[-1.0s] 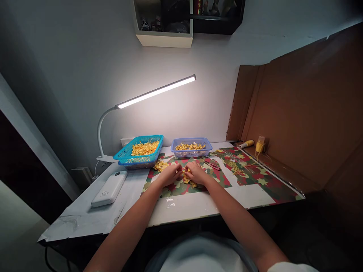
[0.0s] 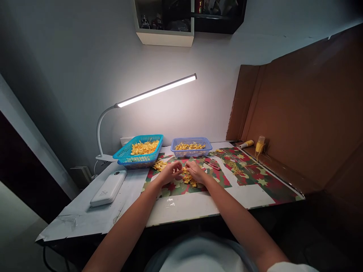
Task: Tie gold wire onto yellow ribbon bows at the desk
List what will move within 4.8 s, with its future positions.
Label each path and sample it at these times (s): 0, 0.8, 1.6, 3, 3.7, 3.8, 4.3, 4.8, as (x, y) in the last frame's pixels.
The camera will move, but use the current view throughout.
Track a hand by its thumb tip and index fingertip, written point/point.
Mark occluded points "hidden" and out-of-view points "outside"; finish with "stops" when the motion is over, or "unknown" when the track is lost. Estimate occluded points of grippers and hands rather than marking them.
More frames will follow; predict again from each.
yellow ribbon bow with gold wire: (184, 170) (184, 169) (187, 170) (184, 169) (184, 170) (184, 169) (182, 170) (169, 165)
left hand: (183, 172)/(181, 171) (182, 166)/(179, 169) (185, 174)/(186, 172) (182, 170)/(181, 170) (181, 172)/(181, 173) (181, 172)/(181, 173) (183, 170)/(180, 171) (169, 164)/(169, 165)

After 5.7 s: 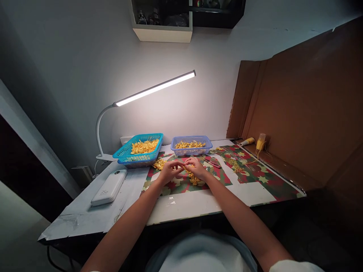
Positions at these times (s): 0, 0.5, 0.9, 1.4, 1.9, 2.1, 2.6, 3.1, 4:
right hand: (184, 166)/(183, 168) (185, 164)/(185, 163) (186, 162)/(184, 162) (182, 167)/(183, 166) (184, 167)/(184, 166) (185, 166)/(186, 161) (185, 166)/(186, 163) (187, 169)/(186, 170) (188, 167)/(190, 169)

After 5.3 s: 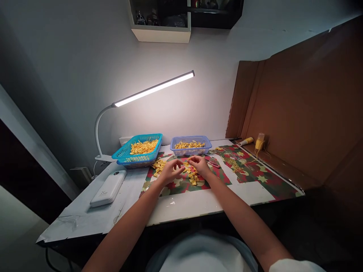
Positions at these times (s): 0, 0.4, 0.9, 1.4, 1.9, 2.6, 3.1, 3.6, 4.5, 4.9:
yellow ribbon bow with gold wire: (187, 162) (185, 161) (184, 161) (184, 161) (185, 164) (184, 168) (185, 170) (185, 170) (183, 168) (169, 164)
left hand: (184, 167)/(182, 167) (185, 164)/(183, 167) (185, 165)/(183, 165) (186, 165)/(183, 167) (184, 163)/(182, 163) (184, 169)/(183, 168) (185, 173)/(185, 172) (184, 172)/(184, 172) (181, 166)/(178, 168) (172, 162)/(171, 160)
right hand: (187, 161)/(187, 162) (187, 160)/(189, 162) (186, 162)/(188, 162) (185, 163)/(186, 164) (187, 165)/(185, 167) (188, 169)/(186, 169) (188, 171)/(188, 172) (188, 172)/(189, 173) (188, 167)/(187, 168) (186, 171)/(187, 171)

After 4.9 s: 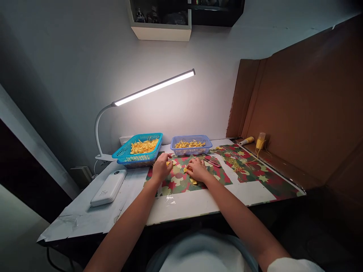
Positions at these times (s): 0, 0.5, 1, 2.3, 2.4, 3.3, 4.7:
yellow ribbon bow with gold wire: (187, 170) (185, 166) (185, 167) (184, 169) (184, 170) (175, 165) hidden
left hand: (172, 161)/(172, 160) (183, 167)/(183, 166) (183, 168)/(184, 170) (182, 169)/(180, 170) (181, 168)/(180, 170) (178, 166)/(178, 164) (186, 169)/(186, 169)
right hand: (187, 171)/(187, 170) (186, 167)/(185, 166) (187, 169)/(186, 168) (187, 169)/(186, 170) (187, 168)/(187, 169) (194, 167)/(194, 166) (192, 156)/(194, 158)

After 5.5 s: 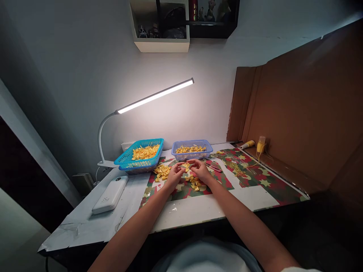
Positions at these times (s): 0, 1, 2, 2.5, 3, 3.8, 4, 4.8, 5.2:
yellow ribbon bow with gold wire: (187, 166) (187, 174) (187, 174) (187, 174) (185, 174) (175, 168) (169, 169) hidden hidden
left hand: (186, 168)/(185, 164) (186, 175)/(185, 175) (185, 176)/(183, 177) (185, 175)/(183, 177) (185, 172)/(182, 174) (179, 168)/(177, 169) (172, 166)/(171, 163) (185, 171)/(186, 171) (187, 173)/(186, 171)
right hand: (189, 167)/(187, 163) (188, 174)/(188, 175) (188, 174)/(185, 172) (188, 175)/(188, 175) (186, 174)/(188, 174) (188, 171)/(188, 170) (190, 178)/(189, 177) (187, 172)/(186, 173) (188, 169)/(188, 169)

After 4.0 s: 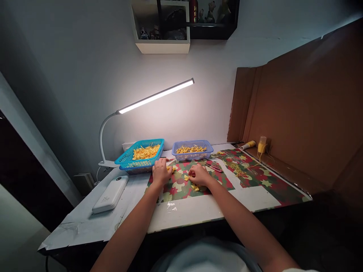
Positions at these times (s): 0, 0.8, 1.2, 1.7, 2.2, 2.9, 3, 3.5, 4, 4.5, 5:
yellow ribbon bow with gold wire: (188, 178) (186, 171) (187, 170) (185, 169) (186, 170) (186, 172) (186, 172) (187, 173) (187, 172) (173, 164) hidden
left hand: (172, 166)/(171, 163) (185, 171)/(186, 171) (187, 173)/(186, 171) (187, 171)/(186, 166) (185, 170)/(186, 166) (186, 172)/(185, 172) (186, 172)/(185, 172) (185, 174)/(185, 175) (184, 173)/(183, 174) (174, 167)/(173, 168) (188, 174)/(186, 174)
right hand: (190, 178)/(190, 177) (187, 171)/(186, 173) (189, 169)/(188, 169) (185, 170)/(186, 168) (187, 168)/(187, 168) (189, 173)/(187, 173) (189, 174)/(188, 174) (190, 173)/(189, 175) stops

